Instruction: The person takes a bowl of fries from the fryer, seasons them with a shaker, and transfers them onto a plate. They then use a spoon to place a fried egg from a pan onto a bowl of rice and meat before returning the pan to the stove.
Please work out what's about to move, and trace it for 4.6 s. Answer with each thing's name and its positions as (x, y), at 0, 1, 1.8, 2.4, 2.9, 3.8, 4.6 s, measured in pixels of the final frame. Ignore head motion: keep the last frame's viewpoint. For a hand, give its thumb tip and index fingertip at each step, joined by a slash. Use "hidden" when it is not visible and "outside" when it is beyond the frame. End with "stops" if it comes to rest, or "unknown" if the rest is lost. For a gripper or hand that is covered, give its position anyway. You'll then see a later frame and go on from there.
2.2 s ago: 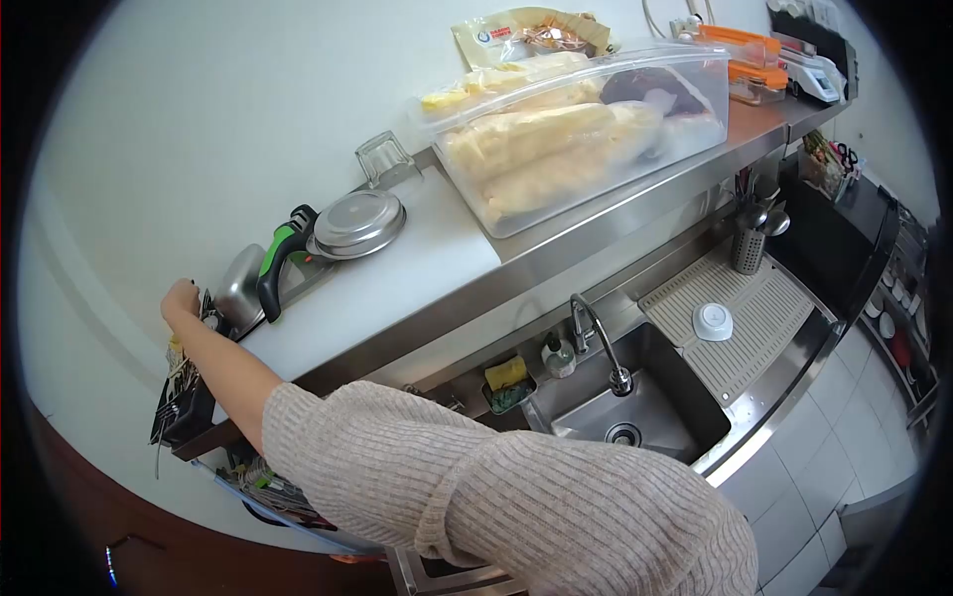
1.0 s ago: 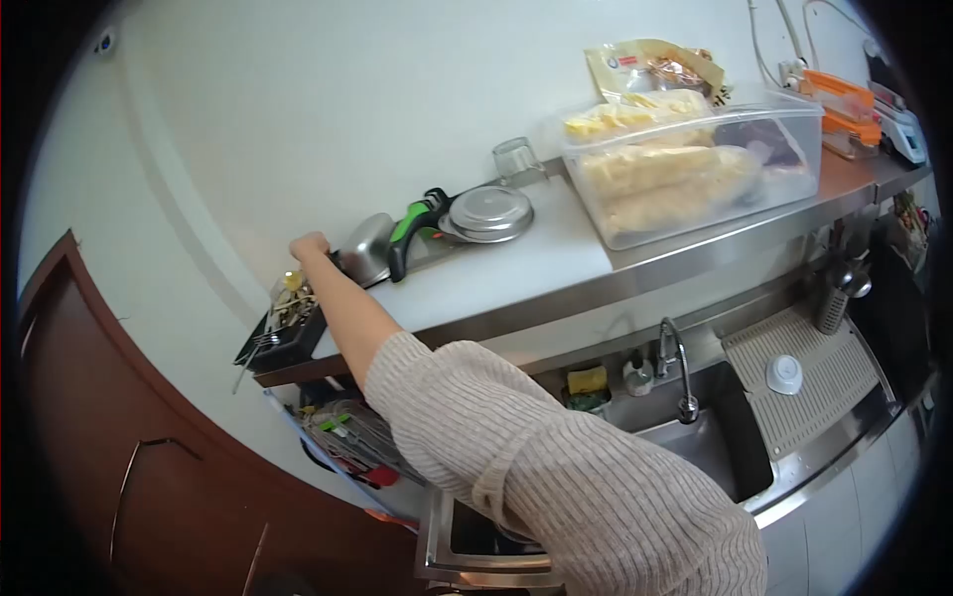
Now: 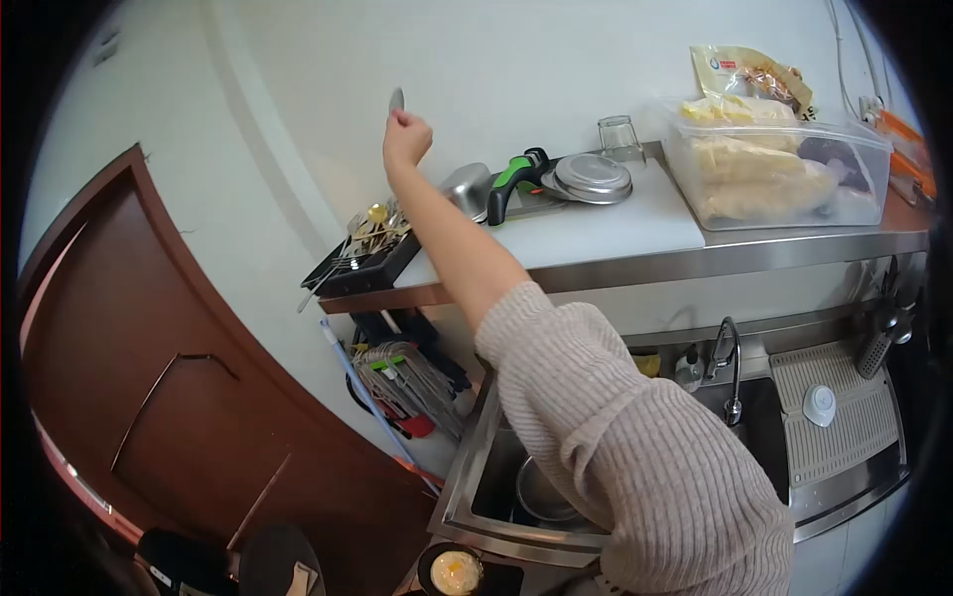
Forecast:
metal spoon: (396, 104) outside hidden hidden hidden hidden hidden
right hand: (394, 115)/(394, 116) outside unknown

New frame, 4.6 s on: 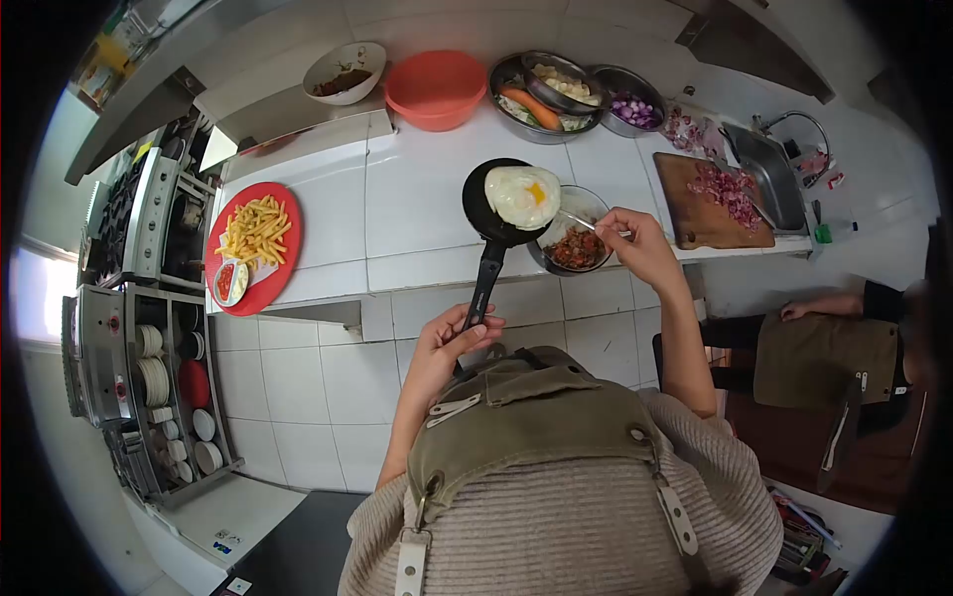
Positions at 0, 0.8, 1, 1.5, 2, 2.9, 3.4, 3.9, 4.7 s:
small black frying pan: (503, 207) (436, 218) (438, 226) (375, 267) (205, 440) (98, 345) (94, 261) (100, 242) (100, 243)
fried egg: (523, 197) (573, 232) (573, 232) (573, 232) (573, 232) hidden hidden hidden hidden
metal spoon: (575, 219) (615, 253) (620, 246) (622, 230) (222, 389) (101, 322) (112, 214) (111, 181) (103, 179)
left hand: (483, 327)/(491, 309) (437, 335)/(440, 316) (437, 343)/(440, 324) (397, 390)/(403, 368) (271, 507)/(274, 488) (120, 383)/(123, 375) (108, 280)/(110, 275) (113, 245)/(115, 243) (89, 256)/(94, 257)
right hand: (601, 231)/(601, 236) (633, 260)/(631, 265) (639, 253)/(641, 259) (667, 249)/(665, 255) (258, 396)/(251, 391) (110, 330)/(109, 330) (114, 228)/(115, 226) (110, 189)/(112, 188) (107, 179)/(107, 179)

